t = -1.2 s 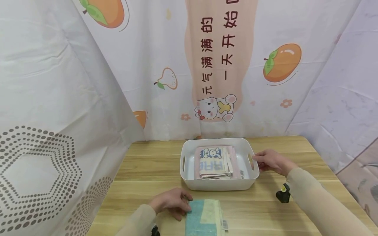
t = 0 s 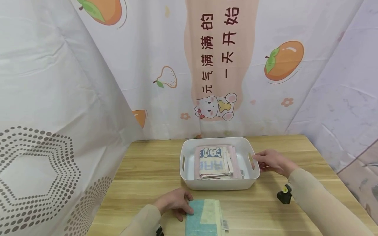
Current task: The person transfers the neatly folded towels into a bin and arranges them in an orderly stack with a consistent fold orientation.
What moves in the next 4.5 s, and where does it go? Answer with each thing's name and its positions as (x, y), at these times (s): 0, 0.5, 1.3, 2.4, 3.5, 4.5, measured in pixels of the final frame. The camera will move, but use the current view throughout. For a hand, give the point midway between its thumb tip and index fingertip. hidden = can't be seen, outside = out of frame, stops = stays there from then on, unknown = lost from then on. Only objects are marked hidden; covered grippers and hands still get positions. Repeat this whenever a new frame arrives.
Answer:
teal and pale yellow folded towel: (204, 218) (204, 218) (204, 218) (204, 218) (203, 216) (210, 205)
left hand: (191, 211) (191, 211) (189, 213) (192, 214) (193, 206) (201, 194)

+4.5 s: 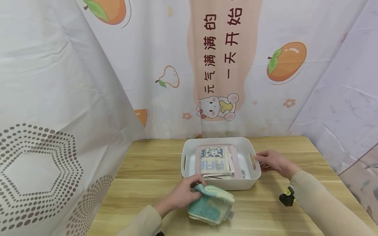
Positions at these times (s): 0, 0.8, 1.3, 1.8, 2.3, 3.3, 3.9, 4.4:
teal and pale yellow folded towel: (211, 205) (209, 174) (209, 163) (209, 156) (211, 152) (214, 152) (216, 155) (216, 157)
left hand: (203, 193) (199, 163) (196, 153) (197, 147) (198, 143) (205, 147) (207, 151) (207, 154)
right hand: (254, 159) (255, 152) (248, 149) (237, 149) (230, 150) (224, 149) (224, 152) (223, 155)

